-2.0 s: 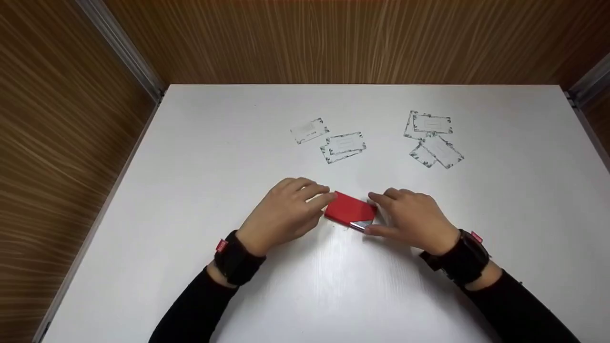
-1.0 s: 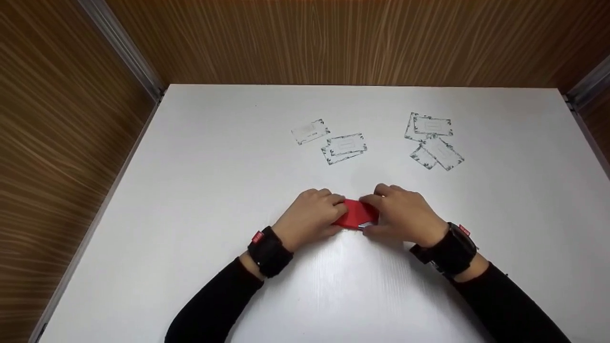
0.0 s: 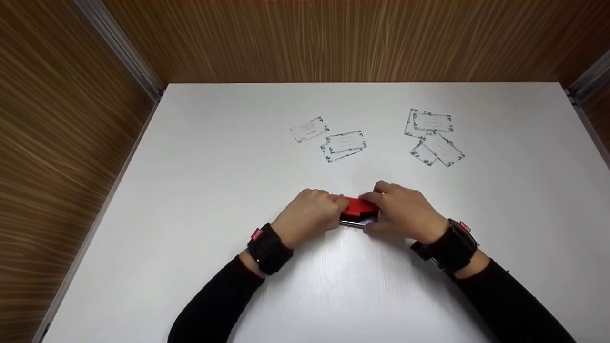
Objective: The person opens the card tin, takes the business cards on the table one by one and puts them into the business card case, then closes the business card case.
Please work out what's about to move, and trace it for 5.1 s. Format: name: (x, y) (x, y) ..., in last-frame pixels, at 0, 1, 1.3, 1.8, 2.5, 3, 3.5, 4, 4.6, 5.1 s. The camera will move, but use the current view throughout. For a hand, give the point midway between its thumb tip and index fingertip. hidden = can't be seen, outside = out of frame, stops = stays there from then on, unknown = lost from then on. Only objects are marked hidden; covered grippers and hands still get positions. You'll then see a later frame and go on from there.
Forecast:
right hand: (369, 215) (370, 202) (370, 203) (370, 205) (373, 205) (435, 158) (445, 170) (447, 169) (453, 156) (460, 147)

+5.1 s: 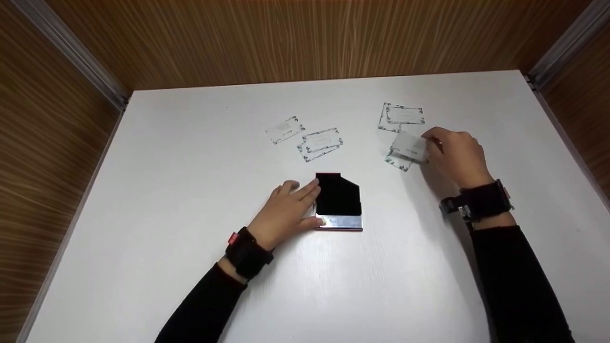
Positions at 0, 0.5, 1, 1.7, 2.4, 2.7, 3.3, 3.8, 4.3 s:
white leaf-bordered business card: (410, 147) (415, 147) (421, 155) (413, 160) (383, 164) (367, 170) (341, 185) (339, 195) (338, 203)
right hand: (431, 138) (426, 134) (426, 136) (423, 138) (402, 151) (388, 157) (367, 176) (359, 186) (355, 194)

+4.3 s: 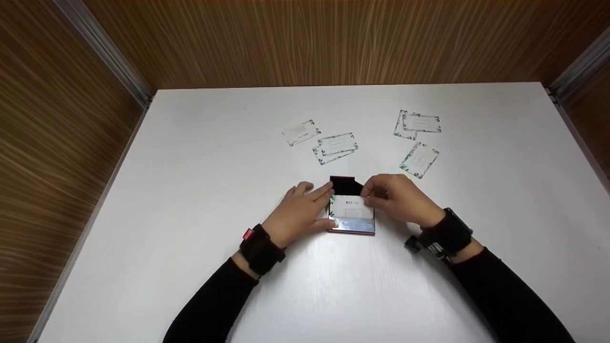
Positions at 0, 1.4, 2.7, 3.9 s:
white leaf-bordered business card: (419, 160) (419, 160) (404, 168) (402, 166)
right hand: (369, 199) (366, 212) (405, 173) (418, 171)

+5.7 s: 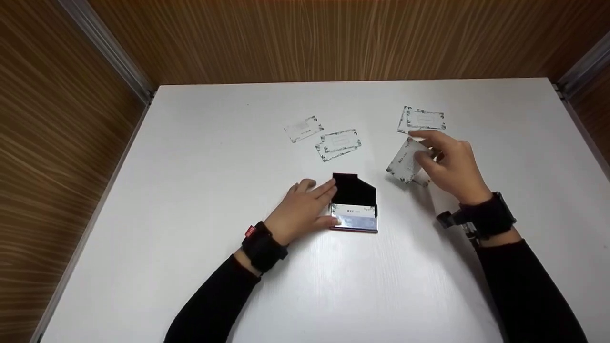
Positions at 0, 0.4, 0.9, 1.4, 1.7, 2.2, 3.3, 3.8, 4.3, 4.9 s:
white leaf-bordered business card: (408, 161) (404, 157) (397, 163) (382, 175) (371, 187) (360, 197) (353, 208) stops
right hand: (418, 144) (419, 145) (415, 152) (399, 164) (385, 175) (374, 186) (373, 204) (372, 208) (374, 210) (383, 190)

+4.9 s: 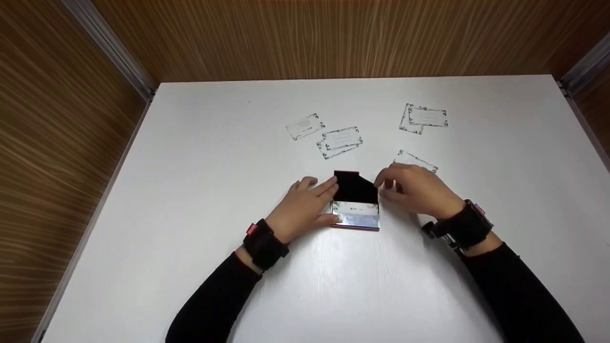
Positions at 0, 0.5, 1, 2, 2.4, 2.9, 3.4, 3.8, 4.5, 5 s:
white leaf-bordered business card: (416, 162) (412, 165) (413, 166) (408, 164) (409, 155) (402, 162) (399, 163) (400, 149) (394, 153) (387, 160)
right hand: (384, 188) (419, 164) (429, 169) (424, 169) (425, 162) (425, 163) (420, 162) (410, 163) (415, 156) (410, 159)

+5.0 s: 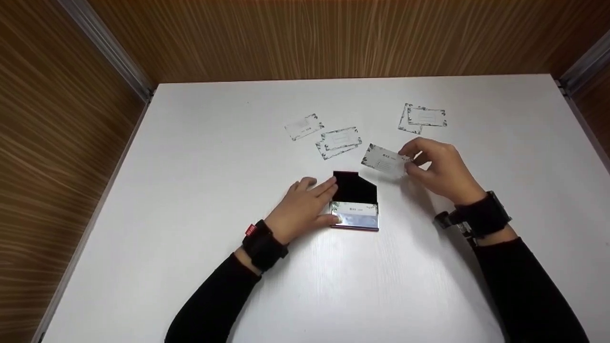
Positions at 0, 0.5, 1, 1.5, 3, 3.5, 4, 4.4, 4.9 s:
white leaf-bordered business card: (386, 160) (369, 180) (360, 194) (355, 195) (354, 209) stops
right hand: (409, 159) (393, 173) (381, 183) (376, 186) (372, 205) (372, 206) (371, 205) (391, 177) (412, 145)

